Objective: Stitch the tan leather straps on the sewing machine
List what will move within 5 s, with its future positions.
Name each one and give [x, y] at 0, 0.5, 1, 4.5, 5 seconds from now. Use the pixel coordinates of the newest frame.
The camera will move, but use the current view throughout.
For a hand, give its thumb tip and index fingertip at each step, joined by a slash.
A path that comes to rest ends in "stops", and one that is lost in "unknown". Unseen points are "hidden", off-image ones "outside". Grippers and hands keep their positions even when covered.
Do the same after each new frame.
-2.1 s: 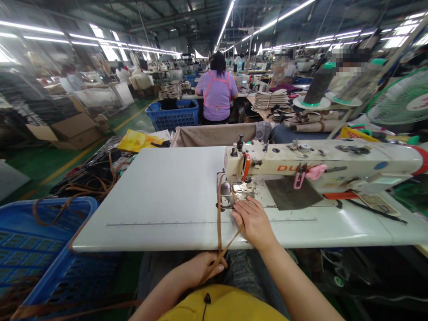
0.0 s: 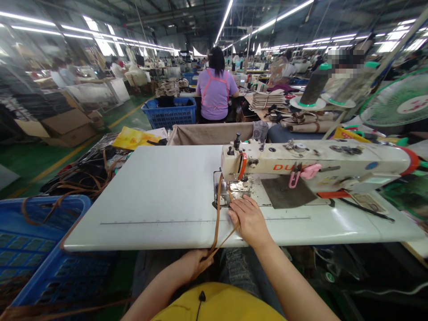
long tan leather strap: [217, 223] [211, 226] [211, 223] hidden [220, 199]
left hand: [212, 264]/[212, 266] [211, 269]/[213, 247] [216, 274]/[219, 264] unknown

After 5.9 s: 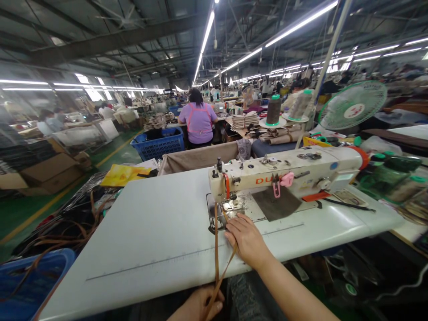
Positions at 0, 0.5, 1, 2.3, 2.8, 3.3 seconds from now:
left hand: [224, 302]/[222, 302] [223, 306]/[222, 316] [225, 309]/[225, 310] unknown
right hand: [226, 231]/[224, 228] [226, 231]/[225, 228] [226, 231]/[225, 227] [222, 237]/[231, 234] [222, 237]/[230, 234] [224, 232]/[225, 229]

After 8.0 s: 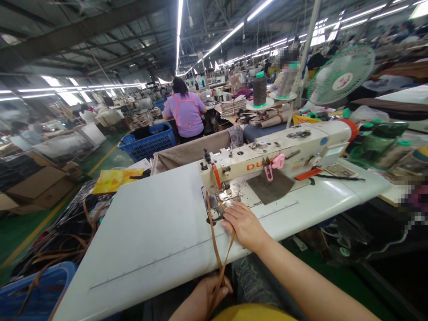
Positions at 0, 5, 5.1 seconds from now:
left hand: [228, 290]/[230, 294] [227, 279]/[230, 288] [229, 288]/[228, 291]

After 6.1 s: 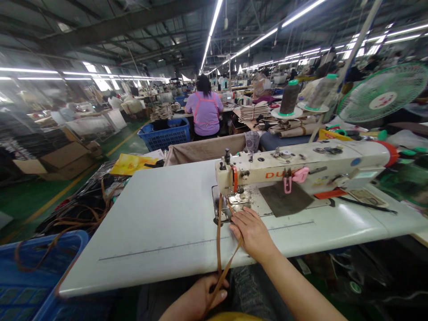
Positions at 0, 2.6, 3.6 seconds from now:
long tan leather strap: [219, 241] [214, 236] [222, 231]
left hand: [228, 294]/[226, 288] [220, 285]/[224, 274] [215, 299]/[216, 276]

